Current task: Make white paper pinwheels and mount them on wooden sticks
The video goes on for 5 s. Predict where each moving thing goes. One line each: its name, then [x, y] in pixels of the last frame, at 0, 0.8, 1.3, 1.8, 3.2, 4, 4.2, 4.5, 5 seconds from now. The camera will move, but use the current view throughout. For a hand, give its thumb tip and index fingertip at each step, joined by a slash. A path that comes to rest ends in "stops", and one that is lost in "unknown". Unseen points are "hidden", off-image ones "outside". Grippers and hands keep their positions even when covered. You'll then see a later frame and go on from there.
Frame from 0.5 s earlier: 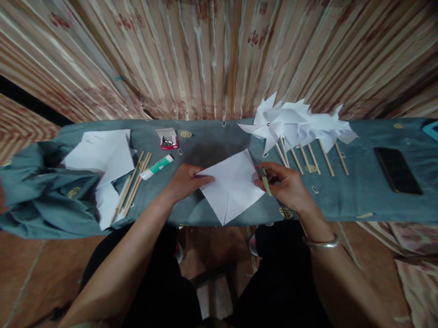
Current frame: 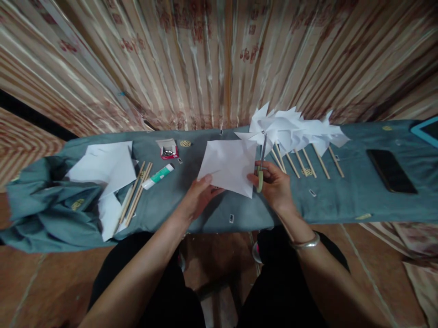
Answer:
white square paper sheet: [228, 167] [195, 150] [196, 148] [201, 150] [199, 150] [201, 153] [204, 155] [206, 155] [210, 158]
scissors with pale green handles: [261, 168] [234, 192] [224, 204] [224, 203] [223, 202] [222, 201] [223, 200] [223, 200] [226, 199]
left hand: [212, 174]/[221, 166] [202, 164]/[196, 160] [202, 161]/[195, 154] [207, 164]/[200, 158] [205, 163]/[193, 149] [206, 167]/[201, 163] [208, 168]/[203, 164] [209, 169]/[204, 165] [212, 173]/[207, 168]
right hand: [247, 177]/[254, 166] [225, 201]/[224, 195] [214, 215]/[215, 213] [215, 213]/[216, 211] [212, 218]/[217, 210] [211, 216]/[217, 208] [211, 214]/[217, 208] [213, 212]/[217, 207] [214, 210]/[217, 206]

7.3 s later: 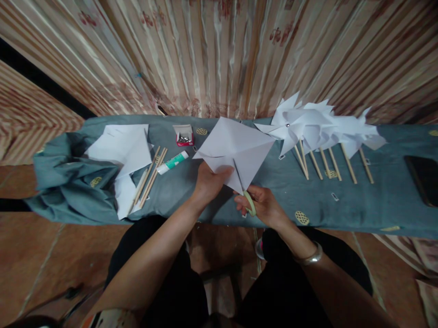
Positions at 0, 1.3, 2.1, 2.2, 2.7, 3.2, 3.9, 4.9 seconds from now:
white square paper sheet: [234, 152] [220, 143] [245, 176] [244, 176] [244, 146] [230, 151] [215, 135] [222, 140]
scissors with pale green handles: [244, 191] [249, 194] [286, 163] [286, 164] [287, 158] [271, 164] [250, 193] [249, 193]
left hand: [233, 169]/[227, 166] [223, 158]/[215, 149] [231, 187]/[230, 179] [232, 186]/[230, 177] [230, 161]/[233, 160] [218, 155]/[219, 153] [200, 142]/[200, 134] [208, 148]/[209, 137]
right hand: [230, 199]/[238, 201] [242, 207]/[244, 205] [272, 170]/[272, 167] [269, 173]/[271, 167] [268, 162]/[272, 159] [251, 168]/[259, 163] [243, 199]/[237, 197] [241, 201]/[237, 199]

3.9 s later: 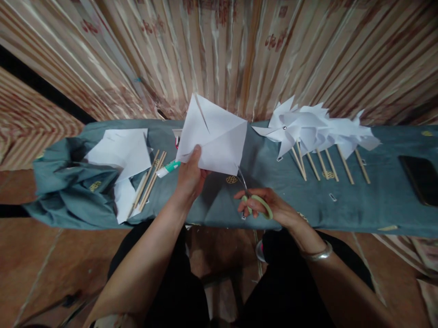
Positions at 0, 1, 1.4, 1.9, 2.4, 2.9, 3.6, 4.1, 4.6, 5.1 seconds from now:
white square paper sheet: [214, 138] [221, 143] [220, 144] [218, 144] [220, 144] [222, 146] [224, 148] [227, 151] stops
left hand: [199, 146]/[199, 138] [207, 151]/[208, 141] [206, 151]/[206, 140] [205, 151]/[204, 140] [206, 151]/[205, 140] [207, 153]/[207, 142] [212, 153]/[212, 146] [214, 156]/[218, 149] [217, 154]/[218, 149] [217, 156]/[219, 151]
right hand: [242, 201]/[236, 199] [240, 203]/[236, 201] [239, 204]/[236, 202] [238, 208]/[237, 203] [238, 209]/[237, 203] [238, 206]/[238, 202] stops

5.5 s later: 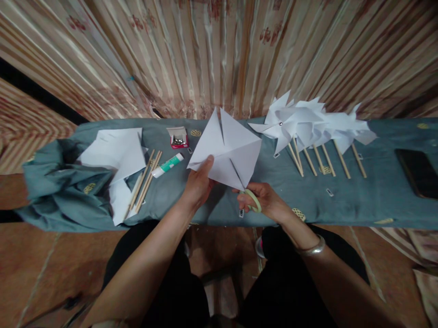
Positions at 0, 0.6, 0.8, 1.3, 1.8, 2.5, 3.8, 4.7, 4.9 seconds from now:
white square paper sheet: [225, 151] [225, 151] [226, 151] [226, 152] [223, 149] [228, 164] [231, 149] [212, 135] [218, 139]
scissors with pale green handles: [246, 190] [246, 191] [246, 191] [246, 191] [243, 192] [297, 161] [269, 161] [241, 195] [243, 192]
left hand: [214, 155]/[216, 152] [215, 155]/[216, 153] [215, 157]/[217, 154] [214, 156]/[216, 154] [210, 153]/[211, 147] [216, 161]/[216, 158] [218, 152]/[229, 148] [221, 147]/[206, 129] [224, 151]/[210, 132]
right hand: [234, 200]/[235, 196] [234, 199]/[236, 198] [234, 199]/[238, 199] [233, 199]/[238, 199] [233, 200]/[235, 201] [276, 170]/[278, 162] [250, 166]/[257, 162] [232, 202]/[227, 202] [235, 197]/[229, 202]

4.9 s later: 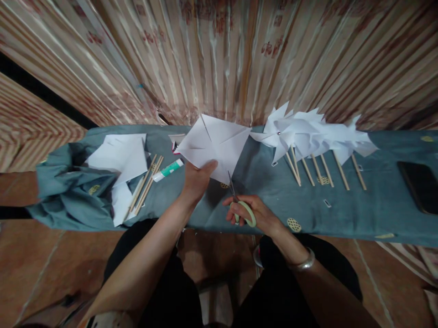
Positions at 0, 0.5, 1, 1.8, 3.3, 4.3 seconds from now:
white square paper sheet: [215, 148] [218, 149] [217, 150] [217, 149] [224, 155] [227, 157]
left hand: [220, 160]/[208, 141] [223, 163]/[213, 145] [222, 163]/[211, 144] [221, 161]/[212, 145] [225, 169]/[221, 163] [227, 171]/[223, 165]
right hand: [228, 205]/[224, 209] [229, 203]/[225, 208] [228, 205]/[226, 209] [226, 208]/[228, 208] [228, 204]/[228, 206] [226, 204]/[234, 204]

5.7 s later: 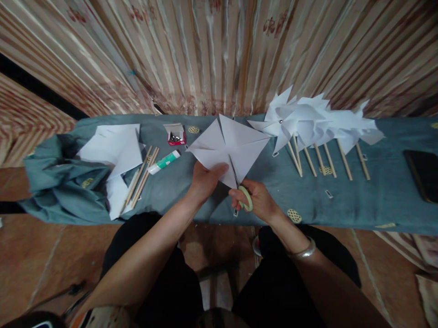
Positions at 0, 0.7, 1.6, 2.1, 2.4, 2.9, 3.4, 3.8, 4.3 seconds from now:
white square paper sheet: [227, 149] [227, 150] [227, 150] [227, 149] [224, 147] [212, 144] [219, 168] [211, 182] [212, 181]
scissors with pale green handles: [240, 188] [239, 186] [240, 187] [239, 188] [238, 190] [250, 192] [272, 178] [268, 176] [264, 176]
left hand: [228, 165]/[223, 158] [228, 166]/[223, 159] [228, 166]/[223, 159] [227, 166]/[223, 158] [225, 163]/[221, 156] [216, 159]/[211, 148] [221, 180]/[214, 168] [213, 193]/[209, 178] [203, 198]/[211, 181]
right hand: [225, 192]/[234, 196] [225, 192]/[234, 196] [224, 191]/[235, 197] [224, 195]/[231, 194] [224, 199]/[230, 194] [241, 201]/[247, 190] [271, 186]/[279, 177] [269, 185]/[276, 179] [265, 184]/[274, 179]

